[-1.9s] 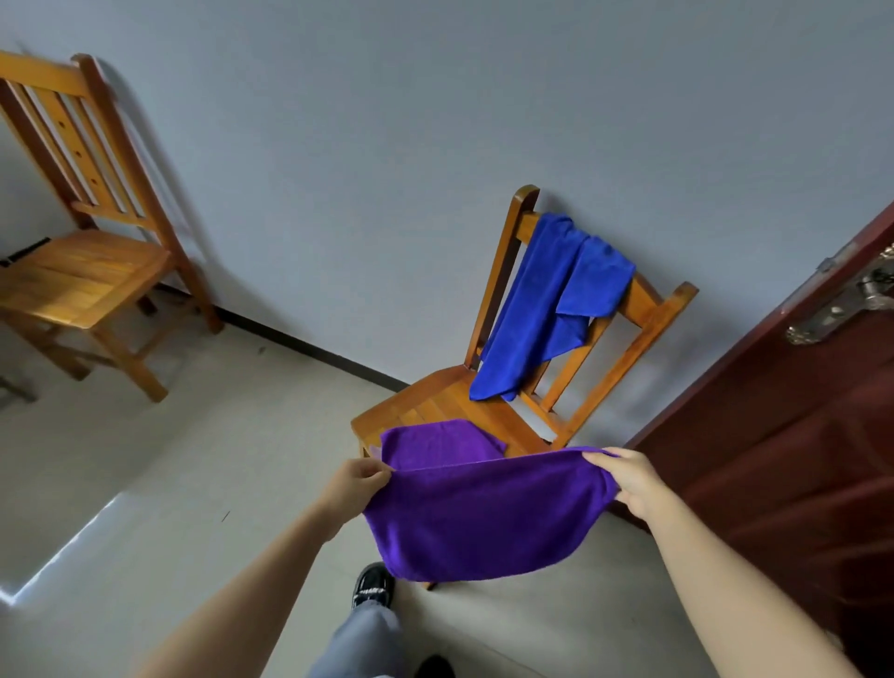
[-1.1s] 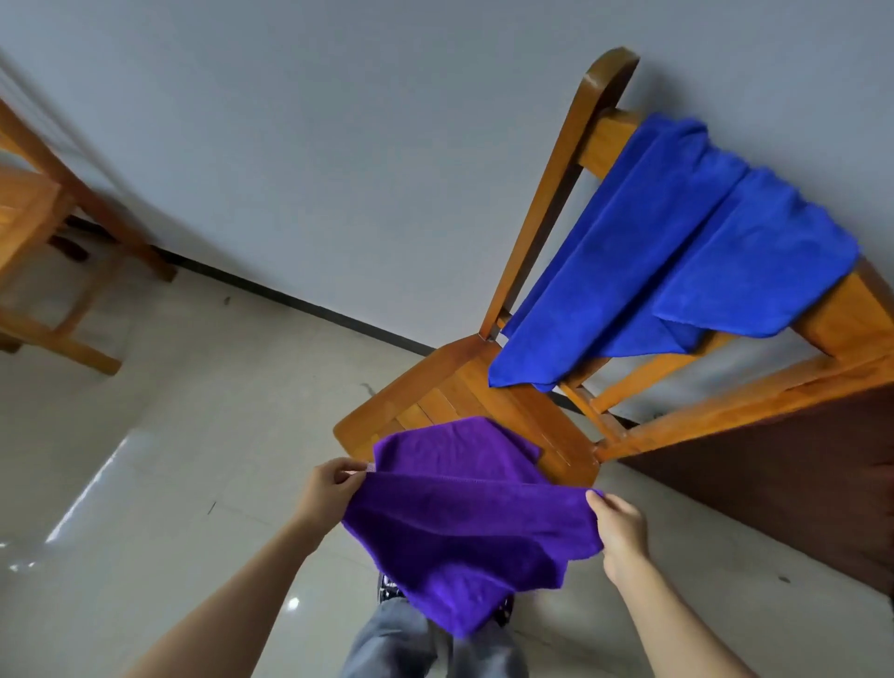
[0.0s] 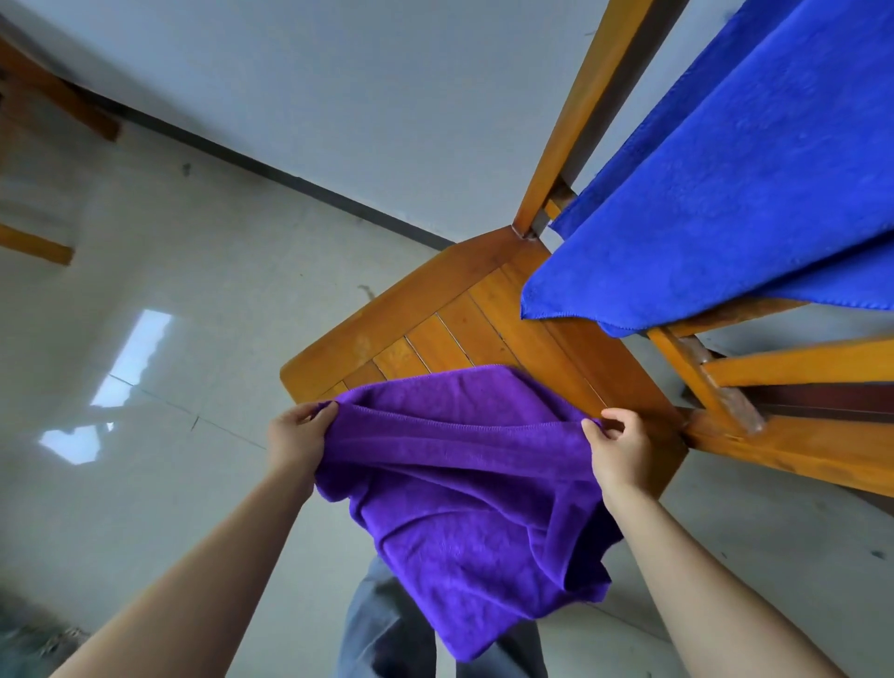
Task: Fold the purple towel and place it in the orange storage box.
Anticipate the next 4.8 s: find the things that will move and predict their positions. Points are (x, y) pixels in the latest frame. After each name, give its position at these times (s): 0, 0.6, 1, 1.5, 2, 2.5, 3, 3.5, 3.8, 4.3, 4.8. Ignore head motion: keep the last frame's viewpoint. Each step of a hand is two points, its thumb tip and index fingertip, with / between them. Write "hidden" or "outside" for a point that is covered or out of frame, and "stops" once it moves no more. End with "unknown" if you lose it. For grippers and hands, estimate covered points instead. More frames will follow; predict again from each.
purple towel: (468, 496) (466, 498) (470, 502) (327, 372) (122, 393) outside (387, 456) (449, 487) (446, 477) (445, 450) (444, 447)
left hand: (335, 402)/(337, 402) (337, 401)/(342, 402) (317, 417)/(322, 414) outside outside unknown
right hand: (589, 420)/(601, 412) (578, 416)/(593, 420) (605, 400)/(611, 403) (883, 212)/(842, 201) (688, 90)/(653, 84) outside (609, 407)/(614, 392) (657, 484)/(648, 460) (633, 423)/(627, 399) (594, 375)/(605, 351) (578, 447)/(606, 425)

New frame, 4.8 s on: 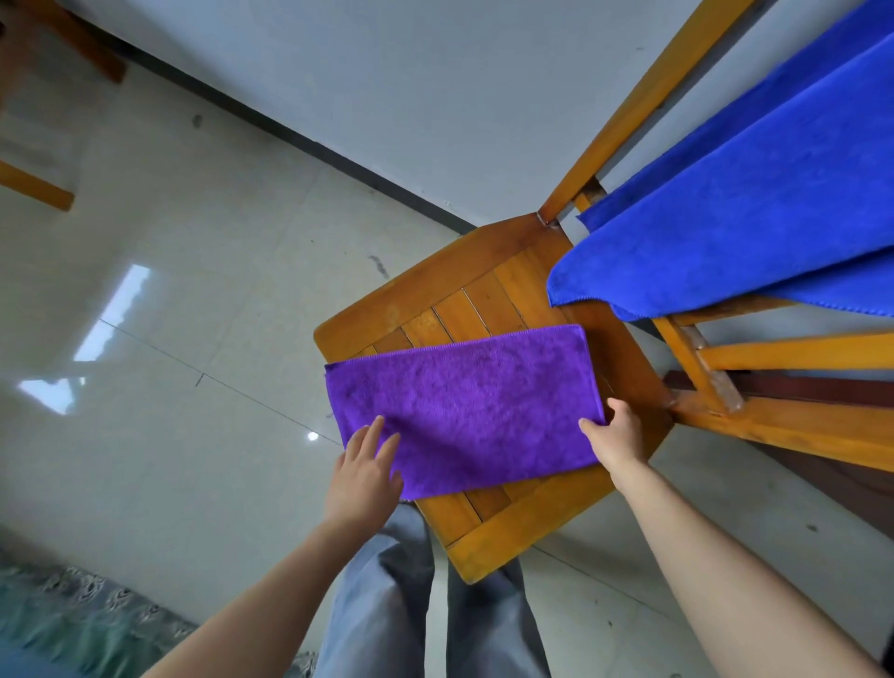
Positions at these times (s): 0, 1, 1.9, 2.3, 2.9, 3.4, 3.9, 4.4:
purple towel: (464, 410) (572, 446) (562, 461) (520, 457) (499, 466) (486, 448) (486, 436) (556, 499)
left hand: (399, 473)/(394, 433) (478, 495)/(470, 447) (463, 503)/(462, 486) (440, 432)/(450, 438) (433, 437)/(410, 410) (463, 614)/(459, 511) (455, 514)/(481, 472) (481, 486)/(512, 461)
right hand: (582, 417)/(606, 400) (706, 484)/(708, 491) (663, 482)/(676, 486) (493, 500)/(500, 496) (476, 537)/(484, 506) (550, 575)/(530, 516) (534, 537)/(523, 500) (621, 520)/(606, 499)

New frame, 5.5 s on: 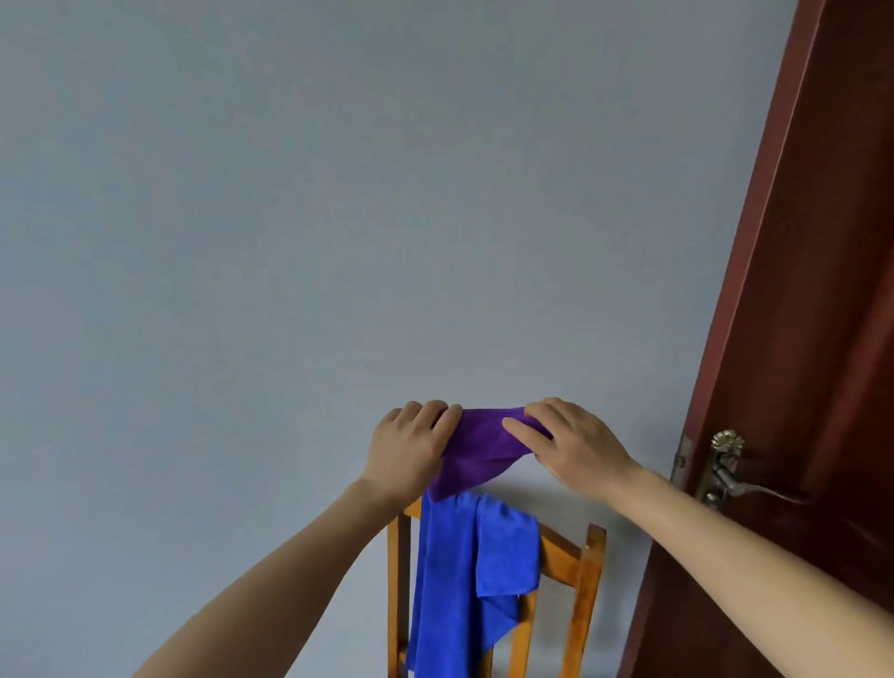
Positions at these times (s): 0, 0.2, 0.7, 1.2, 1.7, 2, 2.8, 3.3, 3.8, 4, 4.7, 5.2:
purple towel: (478, 445) (447, 458) (231, 609) hidden hidden hidden hidden hidden hidden hidden hidden hidden
left hand: (433, 452)/(452, 409) (406, 464)/(420, 420) (183, 662)/(187, 598) unknown
right hand: (533, 448)/(510, 412) (496, 457)/(474, 420) (311, 543)/(278, 537) unknown

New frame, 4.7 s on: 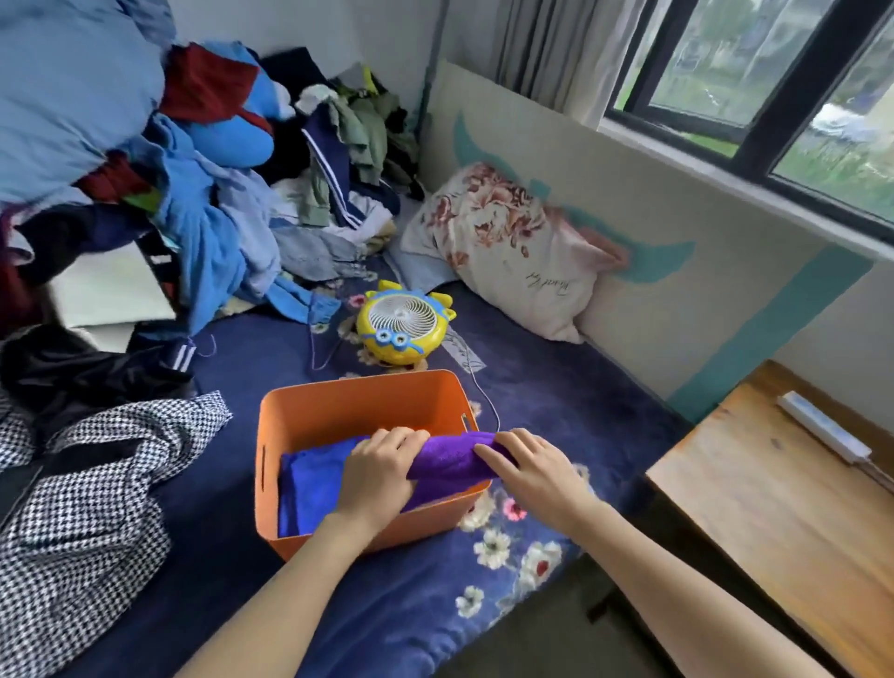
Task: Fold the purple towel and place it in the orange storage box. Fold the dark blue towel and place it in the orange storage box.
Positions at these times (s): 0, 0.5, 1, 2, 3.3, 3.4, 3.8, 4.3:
purple towel: (448, 466) (406, 473) (411, 430) (418, 474) (422, 458) (422, 458) (422, 458) hidden
left hand: (396, 497)/(425, 444) (371, 501)/(384, 451) (391, 486)/(399, 447) (387, 495)/(383, 501) (455, 301)/(453, 287) (444, 310)/(438, 297) (349, 564)/(327, 552) unknown
right hand: (508, 463)/(482, 440) (453, 438)/(427, 423) (443, 421)/(430, 418) (443, 463)/(437, 462) (573, 304)/(556, 291) (558, 300)/(539, 288) (451, 417)/(438, 416) outside

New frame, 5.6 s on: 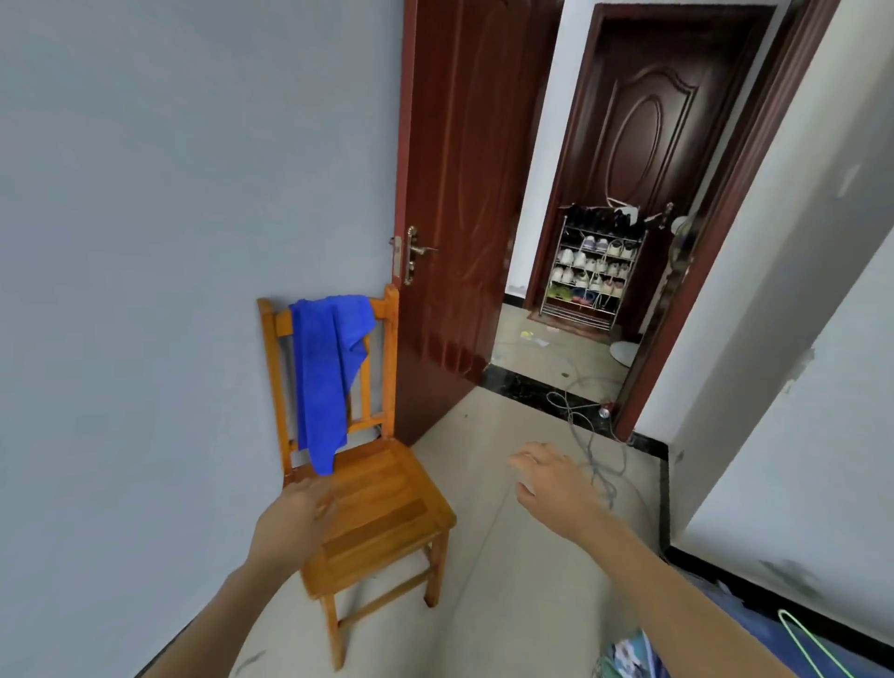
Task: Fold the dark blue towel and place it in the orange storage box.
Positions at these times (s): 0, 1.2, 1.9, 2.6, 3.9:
dark blue towel: (328, 366) (328, 366) (328, 366) (328, 366) (370, 295)
left hand: (333, 488)/(337, 483) (376, 354)/(367, 352) (360, 381)/(350, 384) (324, 352)/(314, 354) (389, 258)/(393, 242)
right hand: (518, 474)/(503, 448) (458, 321)/(446, 313) (396, 329)/(379, 324) (387, 319)/(360, 313) (376, 188)/(374, 195)

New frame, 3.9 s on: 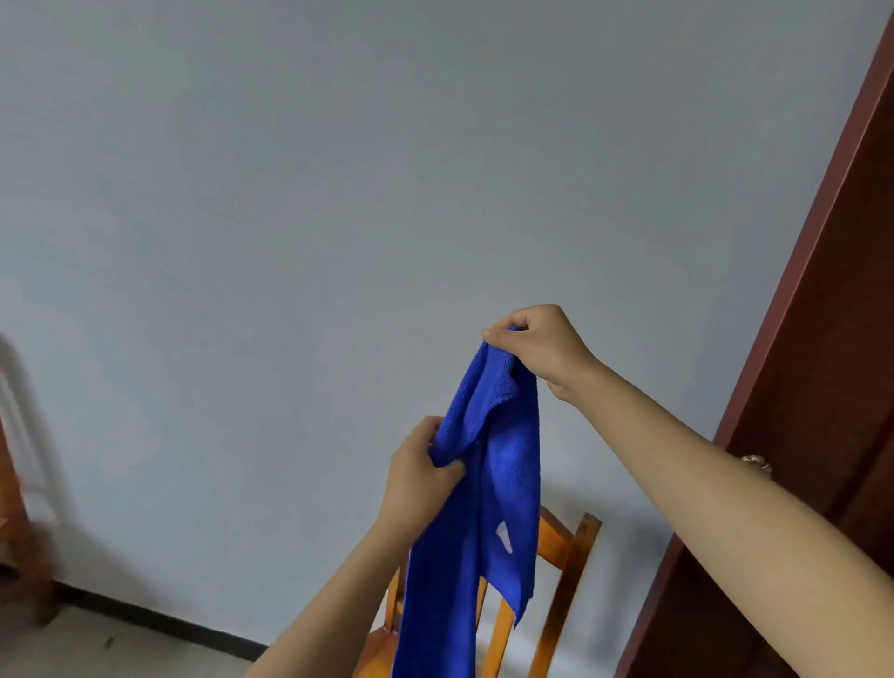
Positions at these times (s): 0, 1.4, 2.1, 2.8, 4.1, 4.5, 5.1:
dark blue towel: (478, 503) outside (286, 667) outside outside outside outside
left hand: (458, 460)/(466, 435) (310, 598)/(305, 591) (281, 578)/(276, 576) (308, 598)/(299, 597) outside outside outside
right hand: (486, 333)/(487, 344) outside (309, 602)/(316, 607) (387, 640)/(395, 631) outside outside outside

